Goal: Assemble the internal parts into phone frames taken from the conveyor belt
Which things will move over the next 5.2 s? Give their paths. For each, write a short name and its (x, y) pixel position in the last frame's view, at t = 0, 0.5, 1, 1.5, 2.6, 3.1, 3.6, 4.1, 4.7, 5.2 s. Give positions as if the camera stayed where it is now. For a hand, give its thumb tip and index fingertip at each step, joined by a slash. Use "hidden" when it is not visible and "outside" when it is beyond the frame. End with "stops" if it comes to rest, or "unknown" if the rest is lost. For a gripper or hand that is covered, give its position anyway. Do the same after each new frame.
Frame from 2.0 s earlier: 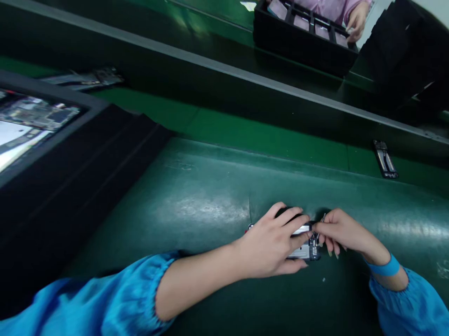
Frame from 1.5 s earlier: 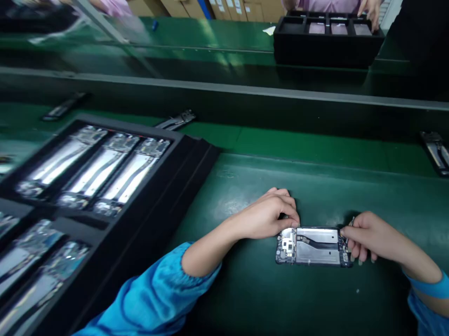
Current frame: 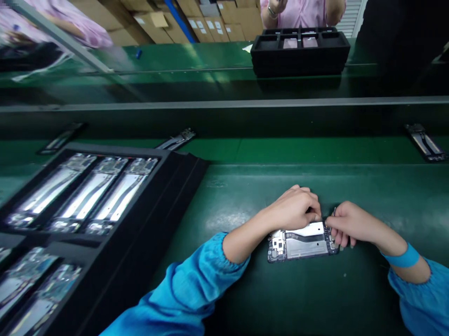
phone frame with black flex cable: (303, 242) (319, 254) (327, 266) (330, 282) hidden (365, 140) outside stops
left hand: (314, 216)/(319, 223) (314, 220)/(314, 221) (317, 221)/(316, 218) (316, 218)/(316, 220) (315, 210)/(316, 208) (304, 194)/(304, 180) (307, 199)/(308, 190) (305, 194)/(307, 189) (308, 200)/(307, 182) (302, 198)/(299, 193)
right hand: (329, 226)/(333, 239) (328, 225)/(331, 238) (328, 224)/(331, 238) (327, 223)/(330, 237) (325, 203)/(329, 213) (350, 153)/(350, 157) (319, 199)/(310, 197) (323, 190)/(317, 182) (317, 199)/(320, 173) (312, 213)/(306, 185)

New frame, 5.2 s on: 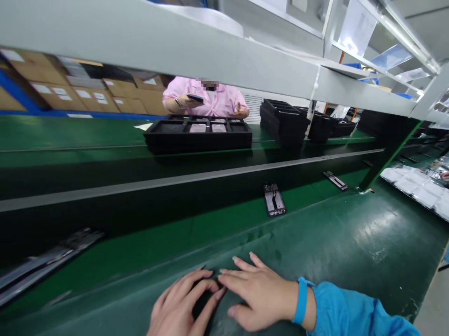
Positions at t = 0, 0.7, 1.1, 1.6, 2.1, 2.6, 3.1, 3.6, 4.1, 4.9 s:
thin metal pick tool: hidden (224, 288) (226, 297) (223, 295) (220, 299) (222, 291) (221, 295) (222, 293) (222, 291) (220, 295)
left hand: (218, 296)/(214, 291) (210, 293)/(210, 297) (208, 292)/(212, 288) (202, 295)/(206, 266) (202, 293)/(207, 265) (203, 293)/(207, 264) (203, 294)/(206, 265) (204, 295)/(206, 266) (204, 293)/(206, 265) (203, 291)/(206, 265)
right hand: (227, 314)/(217, 275) (249, 267)/(243, 254) (245, 278)/(244, 251) (244, 281)/(244, 251) (243, 282)/(244, 252) (239, 283)/(241, 251) (239, 283)/(241, 252) (238, 283)/(242, 251) (237, 282)/(242, 250) (237, 287)/(241, 250)

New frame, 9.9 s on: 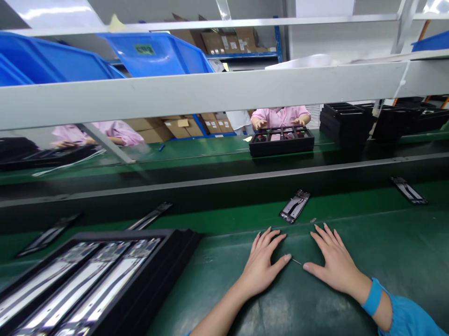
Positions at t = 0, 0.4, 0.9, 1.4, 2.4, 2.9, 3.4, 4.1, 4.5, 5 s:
left hand: (287, 256)/(286, 237) (287, 257)/(286, 237) (288, 262)/(285, 255) stops

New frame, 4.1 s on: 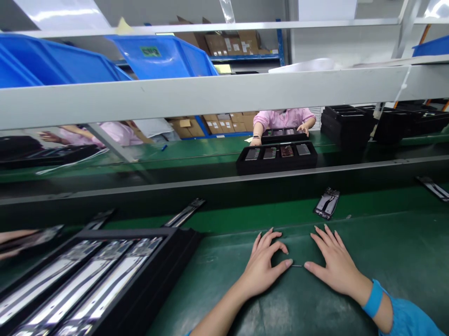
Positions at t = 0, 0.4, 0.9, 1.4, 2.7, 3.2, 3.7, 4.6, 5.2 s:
phone frame with black flex cable: (327, 203) (327, 203) (327, 203) (327, 203) (291, 306) (281, 316) (284, 301) stops
left hand: (288, 262)/(285, 255) (288, 262)/(285, 256) (288, 262)/(285, 255) (284, 252)/(286, 251) (292, 261)/(289, 238) (325, 300)/(323, 289) (323, 295)/(320, 301) (325, 300)/(321, 309) (321, 296)/(319, 309)
right hand: (306, 263)/(310, 235) (307, 263)/(310, 235) (308, 263)/(311, 235) (289, 267)/(288, 256) (322, 267)/(330, 263) (340, 324)/(344, 306) (340, 310)/(355, 329) (327, 301)/(346, 335) (336, 303)/(346, 328)

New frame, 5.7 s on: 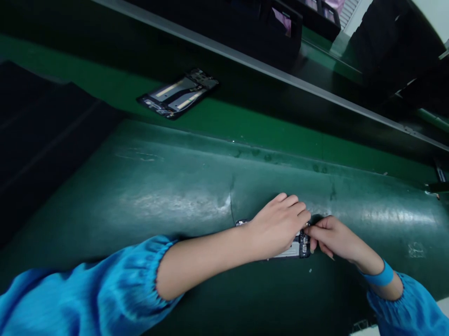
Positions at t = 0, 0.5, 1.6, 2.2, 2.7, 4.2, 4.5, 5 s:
thin metal pick tool: hidden hidden (324, 229) (325, 223) (317, 211) (314, 211) stops
left hand: (300, 224)/(298, 226) (293, 241)/(302, 224) (292, 263)/(306, 228) (292, 263)/(305, 228) (294, 259)/(303, 227) (266, 220)/(259, 225) (263, 221)/(259, 226) (273, 220)/(272, 227)
right hand: (304, 231)/(311, 252) (331, 236)/(316, 238) (311, 223)/(319, 239) (311, 217)/(316, 236) (304, 222)/(314, 239) (301, 227)/(308, 245) stops

